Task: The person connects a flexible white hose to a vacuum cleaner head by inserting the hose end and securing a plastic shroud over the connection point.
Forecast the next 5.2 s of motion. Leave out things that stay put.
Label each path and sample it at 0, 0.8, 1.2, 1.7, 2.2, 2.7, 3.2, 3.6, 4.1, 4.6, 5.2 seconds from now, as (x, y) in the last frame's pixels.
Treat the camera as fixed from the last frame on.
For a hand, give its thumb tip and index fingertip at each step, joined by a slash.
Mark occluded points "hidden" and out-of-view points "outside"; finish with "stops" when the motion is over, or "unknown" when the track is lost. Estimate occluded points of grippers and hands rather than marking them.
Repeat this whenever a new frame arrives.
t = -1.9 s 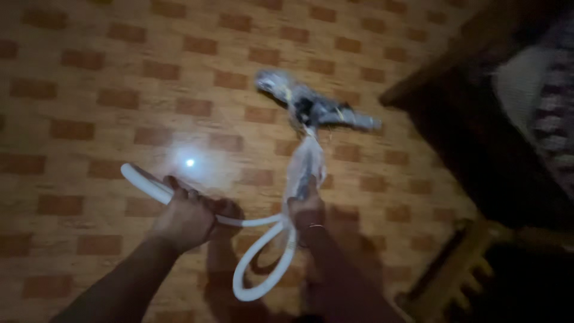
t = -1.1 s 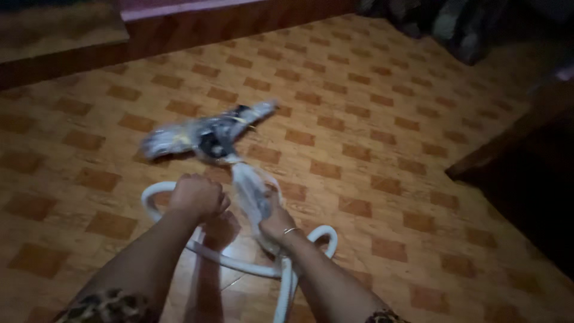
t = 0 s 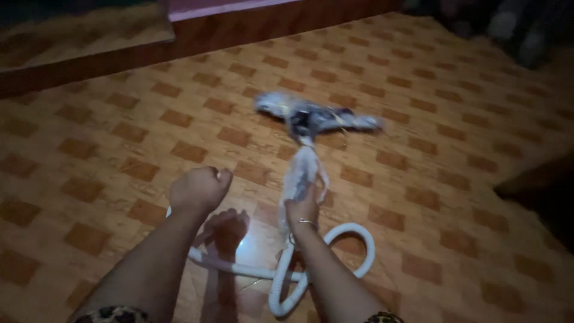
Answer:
plastic-wrapped vacuum cleaner head: (304, 124) (132, 143) (198, 128) (137, 147) (40, 212) (55, 199) (118, 133) outside outside (63, 169) (209, 101)
flexible white hose: (278, 275) outside (233, 307) (203, 296) (202, 284) (201, 273) (200, 263) (196, 257) (214, 246) (232, 235) (211, 256)
left hand: (226, 172)/(216, 183) outside outside outside outside (2, 227)/outside outside outside (9, 259)/outside outside outside
right hand: (289, 201)/(312, 180) (184, 221)/(187, 201) (231, 202)/(234, 187) (185, 218)/(190, 198) (146, 255)/(139, 236) (171, 217)/(162, 200) (166, 203)/(171, 181) (123, 228)/(110, 205) (133, 262)/(114, 249) (170, 195)/(163, 176) (210, 167)/(222, 173)

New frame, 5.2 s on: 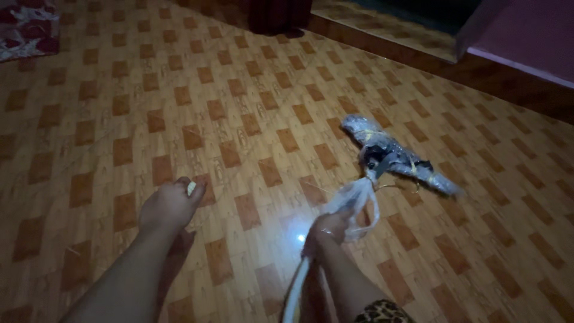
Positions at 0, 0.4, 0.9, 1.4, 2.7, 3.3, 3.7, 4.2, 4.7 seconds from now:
plastic-wrapped vacuum cleaner head: (378, 160) (293, 144) (197, 158) (306, 133) (207, 149) (346, 142) (382, 170) (209, 151) (228, 148)
flexible white hose: (295, 292) (240, 298) (241, 315) (278, 297) (258, 304) (275, 292) (265, 291) (246, 308) (254, 295)
left hand: (203, 184)/(190, 188) (199, 193)/(185, 196) (210, 193)/(197, 195) (202, 192)/(188, 197) (200, 200)/(186, 206) (193, 202)/(182, 205) (187, 202)/(174, 207) (197, 212)/(184, 215) (204, 243)/(200, 239)
right hand: (340, 211)/(343, 221) (260, 227)/(282, 211) (232, 240)/(240, 219) (302, 210)/(314, 198) (247, 230)/(249, 202) (316, 207)/(331, 202) (321, 216)/(338, 211) (240, 236)/(245, 208) (276, 225)/(277, 197)

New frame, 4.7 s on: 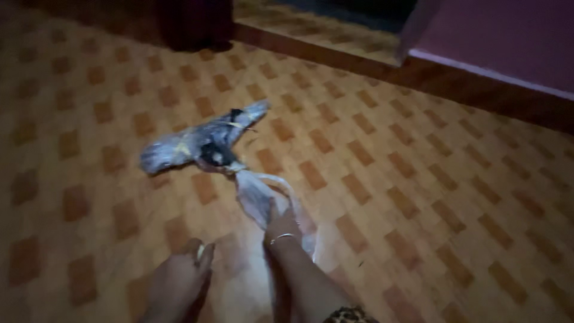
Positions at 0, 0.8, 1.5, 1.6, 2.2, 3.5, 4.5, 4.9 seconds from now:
plastic-wrapped vacuum cleaner head: (216, 153) (431, 209) (339, 155) (308, 145) (157, 146) (285, 90) (136, 68) (93, 114)
flexible white hose: (267, 296) (276, 275) (249, 260) (246, 270) hidden (246, 201) hidden hidden
left hand: (209, 253)/(204, 251) (170, 204)/(157, 209) (139, 146)/(126, 147) (137, 147)/(125, 146) (163, 157)/(162, 163) (104, 162)/(92, 140) (89, 157)/(72, 162) (76, 142)/(62, 142)
right hand: (277, 224)/(274, 196) (359, 226)/(361, 234) (289, 202)/(308, 202) (276, 204)/(296, 200) (211, 231)/(218, 202) (265, 156)/(283, 149) (185, 139)/(190, 121) (179, 173)/(180, 147)

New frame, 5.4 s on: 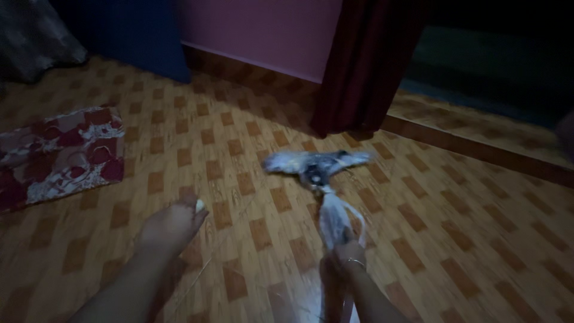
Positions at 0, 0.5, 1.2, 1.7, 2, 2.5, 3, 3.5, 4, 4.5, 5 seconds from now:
plastic-wrapped vacuum cleaner head: (316, 174) (344, 172) (289, 186) (420, 197) (407, 194) (247, 178) (305, 170) (359, 183) (298, 171) (391, 203) (316, 184)
flexible white hose: (347, 307) (328, 318) outside outside outside outside outside outside outside outside (265, 322)
left hand: (205, 212)/(191, 207) (207, 207)/(194, 201) (240, 214)/(228, 206) (252, 247)/(249, 239) (260, 248)/(244, 253) (254, 255)/(247, 257) (316, 232)/(314, 239) (318, 229)/(316, 233) (304, 235)/(303, 244) (329, 242)/(326, 252) (293, 217)/(297, 219)
right hand: (340, 242)/(346, 228) (339, 237)/(347, 223) (335, 245)/(341, 227) (390, 266)/(402, 258) (370, 252)/(383, 244) (281, 253)/(289, 231) (320, 226)/(324, 219) (326, 230)/(344, 223) (307, 234)/(316, 222) (339, 244)/(365, 250) (300, 228)/(309, 223)

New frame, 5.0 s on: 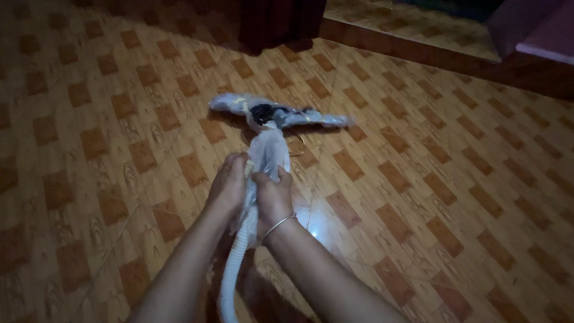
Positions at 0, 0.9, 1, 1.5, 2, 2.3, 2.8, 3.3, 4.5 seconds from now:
plastic-wrapped vacuum cleaner head: (266, 117) (257, 116) (259, 116) (339, 118) (391, 133) (315, 124) (310, 125) (264, 123) (262, 116)
flexible white hose: (231, 274) (236, 280) (240, 280) (268, 265) (264, 269) (208, 249) (179, 276) (124, 265) (178, 292)
left hand: (244, 159)/(249, 159) (250, 167)/(246, 163) (253, 167)/(248, 160) (264, 202)/(265, 188) (215, 187)/(206, 188) (218, 163)/(204, 149) (206, 189)/(194, 178) (268, 194)/(256, 191) (262, 195)/(262, 200)
right hand: (256, 171)/(264, 163) (260, 170)/(247, 170) (263, 171)/(253, 174) (331, 166)/(317, 170) (359, 169)/(351, 172) (298, 185)/(295, 188) (281, 201)/(293, 190) (257, 209)/(260, 200) (271, 197)/(285, 171)

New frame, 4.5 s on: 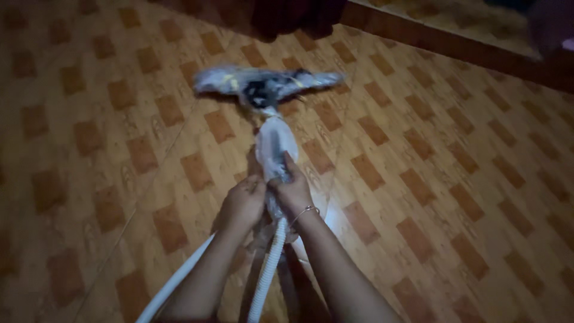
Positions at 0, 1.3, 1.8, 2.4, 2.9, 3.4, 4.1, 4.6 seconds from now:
plastic-wrapped vacuum cleaner head: (261, 94) (386, 161) (391, 197) (481, 273) (441, 216) (401, 200) outside outside
flexible white hose: (178, 278) (382, 303) (260, 288) (296, 236) (247, 172) (312, 146) (468, 207) (504, 278)
left hand: (262, 180)/(262, 185) (390, 277)/(367, 233) (442, 302)/(426, 264) outside/(490, 287) (390, 205)/(331, 163) (389, 231)/(369, 228) outside outside
right hand: (271, 181)/(286, 153) (390, 225)/(376, 228) (419, 278)/(412, 263) outside (392, 259)/(406, 256) (380, 261)/(371, 252) outside outside

